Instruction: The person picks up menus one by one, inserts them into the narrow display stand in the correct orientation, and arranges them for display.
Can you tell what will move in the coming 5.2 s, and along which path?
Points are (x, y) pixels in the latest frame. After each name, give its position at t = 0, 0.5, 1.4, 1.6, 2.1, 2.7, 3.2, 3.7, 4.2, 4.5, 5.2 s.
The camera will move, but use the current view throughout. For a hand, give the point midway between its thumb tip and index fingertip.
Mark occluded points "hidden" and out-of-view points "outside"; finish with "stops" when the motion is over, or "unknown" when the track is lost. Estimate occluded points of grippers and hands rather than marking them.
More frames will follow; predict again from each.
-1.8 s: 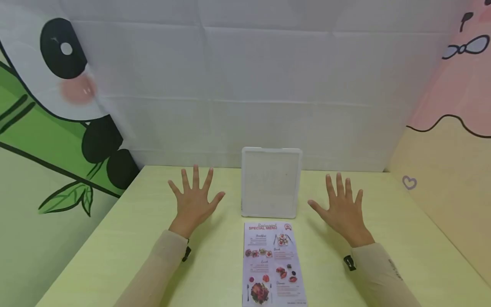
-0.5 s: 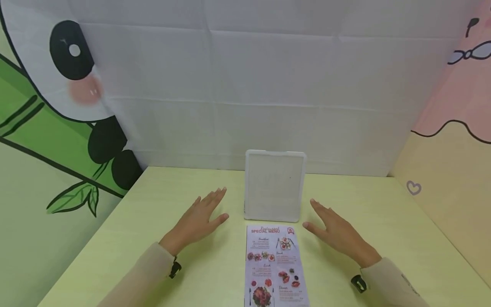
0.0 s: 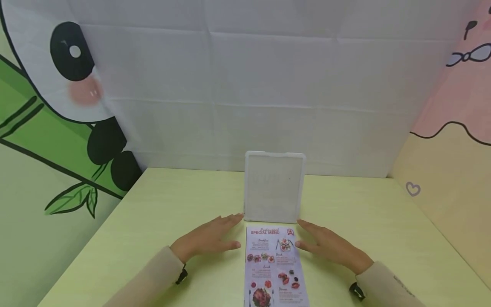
printed special menu sheet: (274, 267) (274, 267) (274, 267) (274, 267) (274, 267) (273, 266) (275, 262) (275, 257) (276, 249) (276, 246) (277, 225)
left hand: (235, 228) (244, 236) (246, 239) (247, 239) (248, 237) (243, 239) (245, 239) (250, 235) (250, 229) (251, 224) (254, 214)
right hand: (290, 230) (286, 235) (283, 240) (282, 240) (279, 244) (282, 252) (283, 247) (282, 240) (284, 237) (285, 236) (286, 218)

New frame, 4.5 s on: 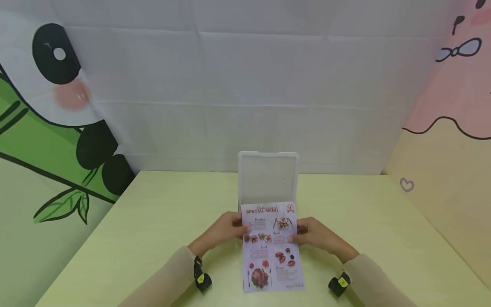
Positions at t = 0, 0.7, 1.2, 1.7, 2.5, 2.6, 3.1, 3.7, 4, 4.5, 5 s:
printed special menu sheet: (272, 246) (272, 225) (269, 211) (268, 197) (267, 175) (267, 170) (266, 159) (267, 143) (268, 135) (268, 125) (268, 116)
left hand: (247, 225) (249, 214) (246, 201) (243, 191) (238, 173) (238, 169) (237, 158) (238, 142) (239, 135) (238, 126) (239, 119)
right hand: (280, 235) (281, 217) (280, 206) (279, 197) (279, 174) (279, 171) (279, 162) (282, 144) (283, 136) (284, 132) (286, 123)

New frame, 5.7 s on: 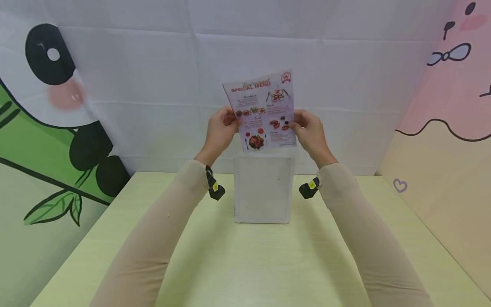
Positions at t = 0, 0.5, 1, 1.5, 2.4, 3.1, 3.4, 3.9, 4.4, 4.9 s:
printed special menu sheet: (263, 114) (264, 114) (263, 115) (263, 116) (261, 119) (262, 122) (260, 123) (259, 127) (261, 130) (262, 132)
left hand: (235, 119) (235, 119) (234, 120) (234, 119) (233, 123) (232, 126) (231, 127) (231, 131) (232, 133) (232, 136)
right hand: (281, 121) (283, 121) (282, 121) (283, 121) (279, 126) (278, 129) (277, 131) (276, 135) stops

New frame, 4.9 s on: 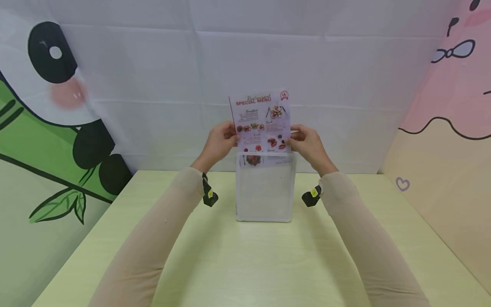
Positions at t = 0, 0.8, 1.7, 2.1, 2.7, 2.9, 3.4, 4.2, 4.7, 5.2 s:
printed special menu sheet: (263, 130) (265, 136) (266, 140) (266, 143) (265, 146) (266, 146) (266, 147) (267, 149) (267, 151) (265, 154)
left hand: (234, 134) (236, 138) (237, 142) stops

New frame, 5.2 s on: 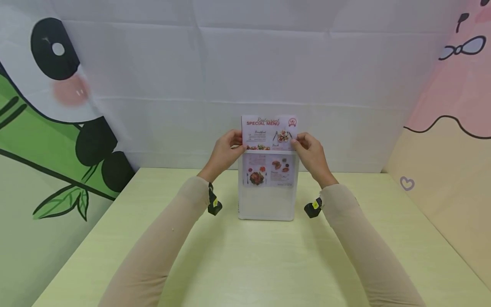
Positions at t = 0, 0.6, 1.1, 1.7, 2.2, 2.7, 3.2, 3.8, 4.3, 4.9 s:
printed special menu sheet: (269, 153) (268, 155) (268, 156) (268, 158) (268, 160) (269, 163) (269, 165) (268, 165) (267, 168) (266, 169)

